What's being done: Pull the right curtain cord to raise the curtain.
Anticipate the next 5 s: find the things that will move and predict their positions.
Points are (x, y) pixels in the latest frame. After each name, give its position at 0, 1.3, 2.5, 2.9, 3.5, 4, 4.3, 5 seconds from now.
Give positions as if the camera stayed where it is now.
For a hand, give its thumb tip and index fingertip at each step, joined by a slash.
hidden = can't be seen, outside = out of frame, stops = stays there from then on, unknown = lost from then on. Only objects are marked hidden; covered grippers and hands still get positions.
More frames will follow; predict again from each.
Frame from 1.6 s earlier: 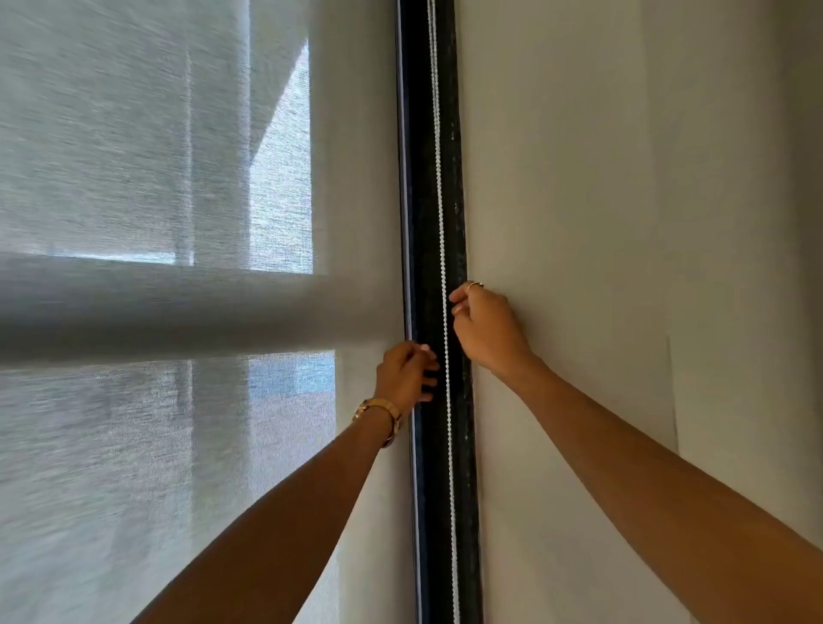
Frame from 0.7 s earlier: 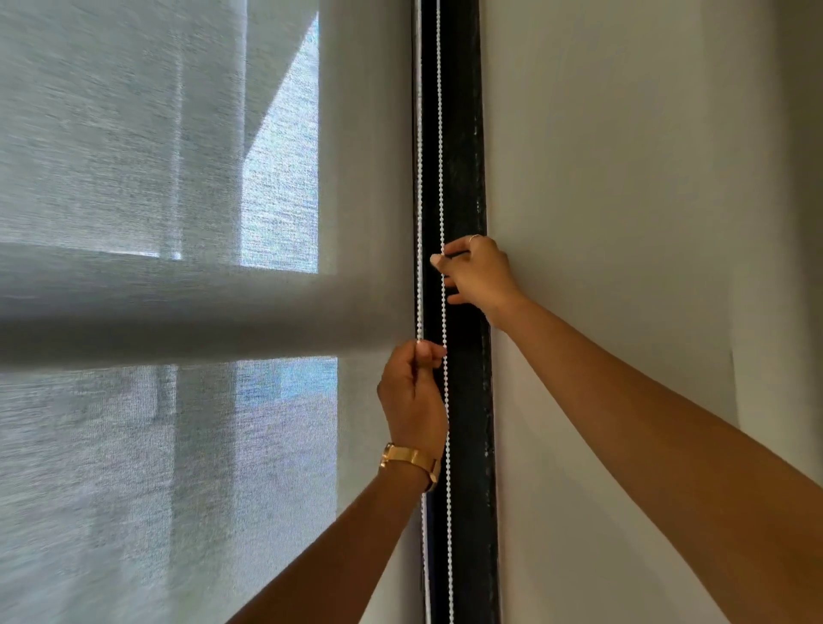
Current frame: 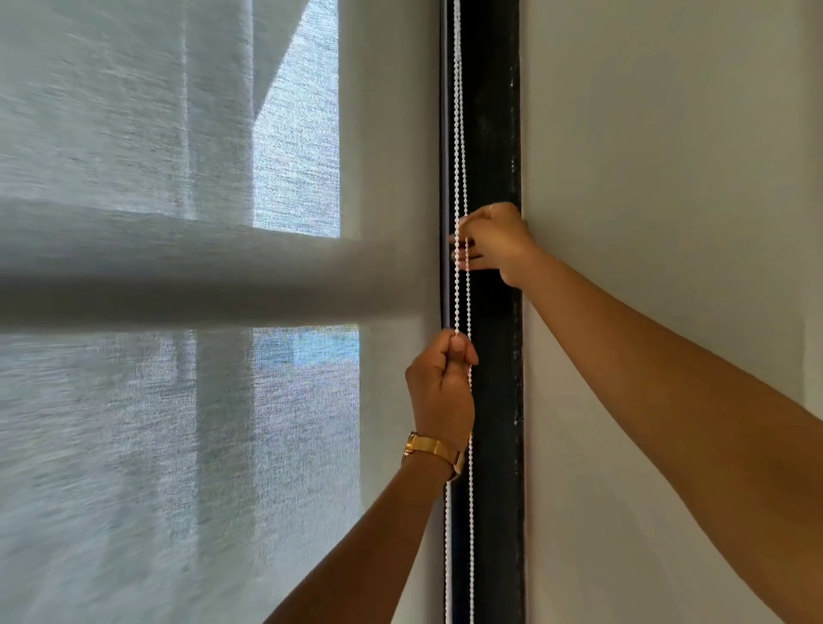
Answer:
white beaded cord loop: (462, 296) (486, 374) (485, 358) (468, 382) (473, 383) (468, 415) (470, 333) (481, 380)
grey roller blind with logo: (219, 289) (220, 351) (235, 369) (239, 388) (244, 364) (242, 374) (232, 365) (234, 353)
left hand: (455, 334)/(476, 361) (476, 274)/(506, 285) (475, 373)/(492, 381) (468, 482)/(481, 498) (440, 294)/(476, 308) (473, 306)/(491, 301) (475, 359)/(491, 371) (482, 484)/(492, 505)
right hand: (462, 227)/(456, 227) (486, 419)/(479, 441) (503, 288)/(455, 300) (465, 242)/(436, 234) (467, 427)/(466, 436) (460, 484)/(442, 494) (504, 356)/(449, 362) (477, 224)/(457, 231)

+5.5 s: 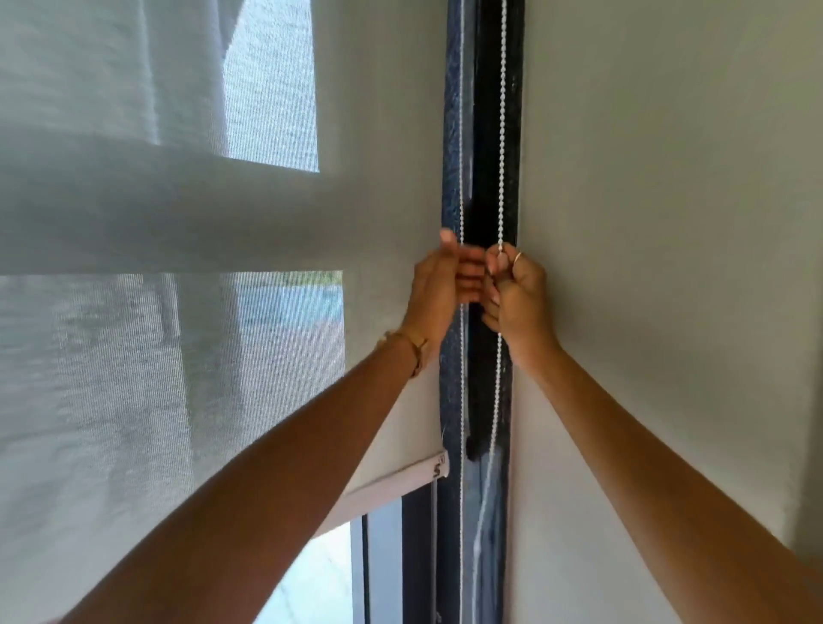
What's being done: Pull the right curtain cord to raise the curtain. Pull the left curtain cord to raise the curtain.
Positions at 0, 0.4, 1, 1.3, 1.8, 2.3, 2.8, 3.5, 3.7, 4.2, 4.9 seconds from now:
white beaded cord loop: (496, 341) (480, 312) (461, 282) (459, 314) (467, 313) (470, 318) (452, 378) (411, 390) hidden hidden hidden
grey roller blind with logo: (219, 257) (235, 234) (214, 180) (201, 136) (188, 114) (181, 97) (147, 82) (147, 82) (147, 82) (147, 82) hidden
left hand: (446, 232)/(491, 261) (477, 132)/(508, 140) (450, 312)/(461, 324) (453, 375)/(464, 394) (454, 414)/(465, 426) (456, 427)/(479, 432) (443, 421)/(456, 436) outside unknown
right hand: (496, 266)/(492, 276) (469, 375)/(466, 382) (490, 305)/(435, 329) (486, 197)/(440, 228) (477, 185)/(464, 194) (473, 212)/(459, 228) (451, 317)/(447, 305) (97, 462)/(94, 440) outside unknown

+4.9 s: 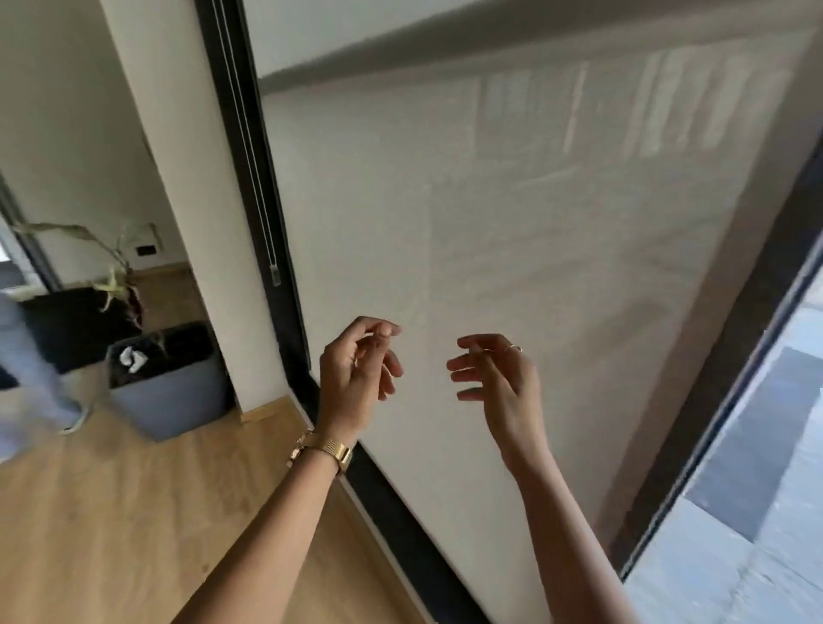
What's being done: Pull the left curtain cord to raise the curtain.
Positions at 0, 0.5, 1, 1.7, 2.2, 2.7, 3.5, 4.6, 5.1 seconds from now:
white beaded cord loop with clear weight: (247, 144) (247, 144) (247, 144) (242, 137) (244, 142) (227, 137) (208, 112) (238, 130) (229, 121)
grey roller blind: (514, 244) (514, 244) (514, 244) (514, 244) (271, 151) (244, 141) (220, 121) (255, 121) (240, 126)
left hand: (385, 329)/(398, 337) (258, 244)/(269, 251) (241, 194)/(248, 199) (247, 168)/(246, 162) (229, 155)/(233, 150) (203, 72)/(209, 73) (207, 98)/(203, 103) (206, 71)/(224, 72) (232, 114)/(227, 119)
right hand: (479, 348)/(459, 347) (300, 256)/(290, 255) (272, 208)/(267, 210) (238, 125)/(240, 129) (240, 119)/(240, 119) (233, 132)/(225, 136) (227, 109)/(229, 112) (247, 141)/(237, 147) (250, 168)/(243, 174)

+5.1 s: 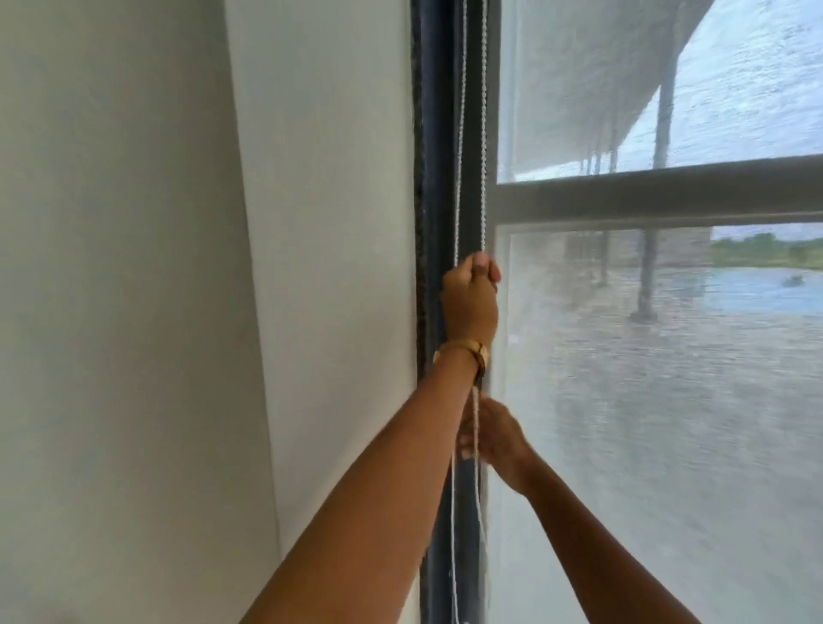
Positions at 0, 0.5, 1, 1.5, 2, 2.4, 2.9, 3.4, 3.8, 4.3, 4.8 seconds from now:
white beaded cord loop with clear weight: (473, 283) (480, 319) (475, 318) (493, 320) (487, 329) (478, 356) (476, 307) (476, 309) (476, 294) (483, 288) (475, 326)
grey roller blind: (662, 302) (670, 303) (663, 308) (681, 307) (689, 300) (678, 279) (696, 208) (699, 235) (682, 199) (682, 156) (693, 135)
left hand: (478, 264)/(498, 281) (488, 366)/(506, 388) (488, 425)/(511, 436) (471, 216)/(497, 229) (484, 123)/(519, 126) (476, 226)/(498, 231) (477, 343)/(497, 352) (462, 317)/(482, 318) (459, 180)/(481, 183) (476, 124)/(488, 124) (478, 203)/(499, 215)
right hand: (473, 394)/(452, 415) (501, 144)/(461, 166) (499, 204)/(483, 213) (499, 326)/(487, 338) (491, 396)/(478, 416) (517, 271)/(469, 286) (525, 50)/(472, 64) (527, 115)/(512, 120) (491, 252)/(484, 258) (482, 361)/(479, 372) (479, 355)/(448, 375)

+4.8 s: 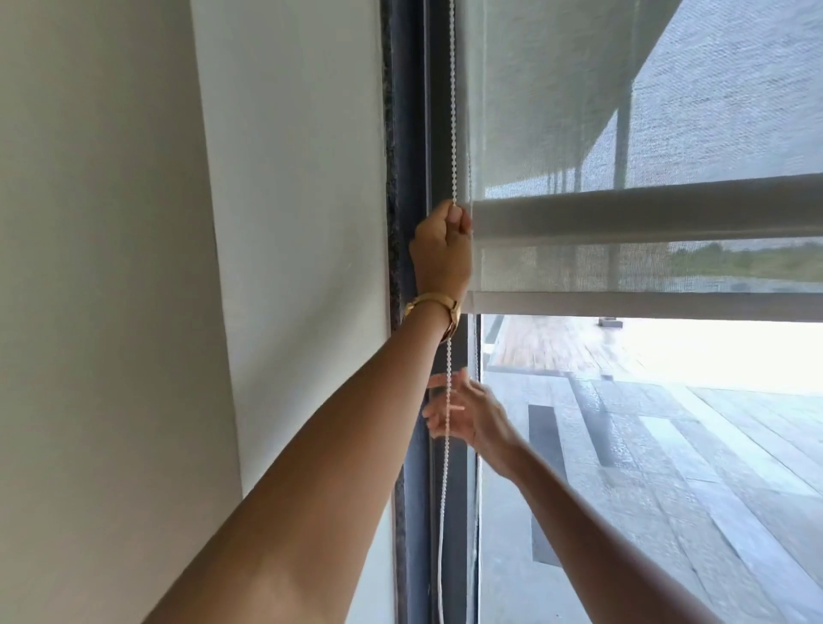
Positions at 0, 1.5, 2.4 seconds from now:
white beaded cord loop with clear weight: (450, 341) (431, 305) (436, 331)
grey roller blind: (646, 160) (618, 113) (621, 97)
left hand: (450, 221)/(470, 234) (416, 350)/(431, 353) (426, 394)/(449, 384)
right hand: (455, 369)/(424, 391) (418, 220)/(396, 225) (433, 260)/(432, 270)

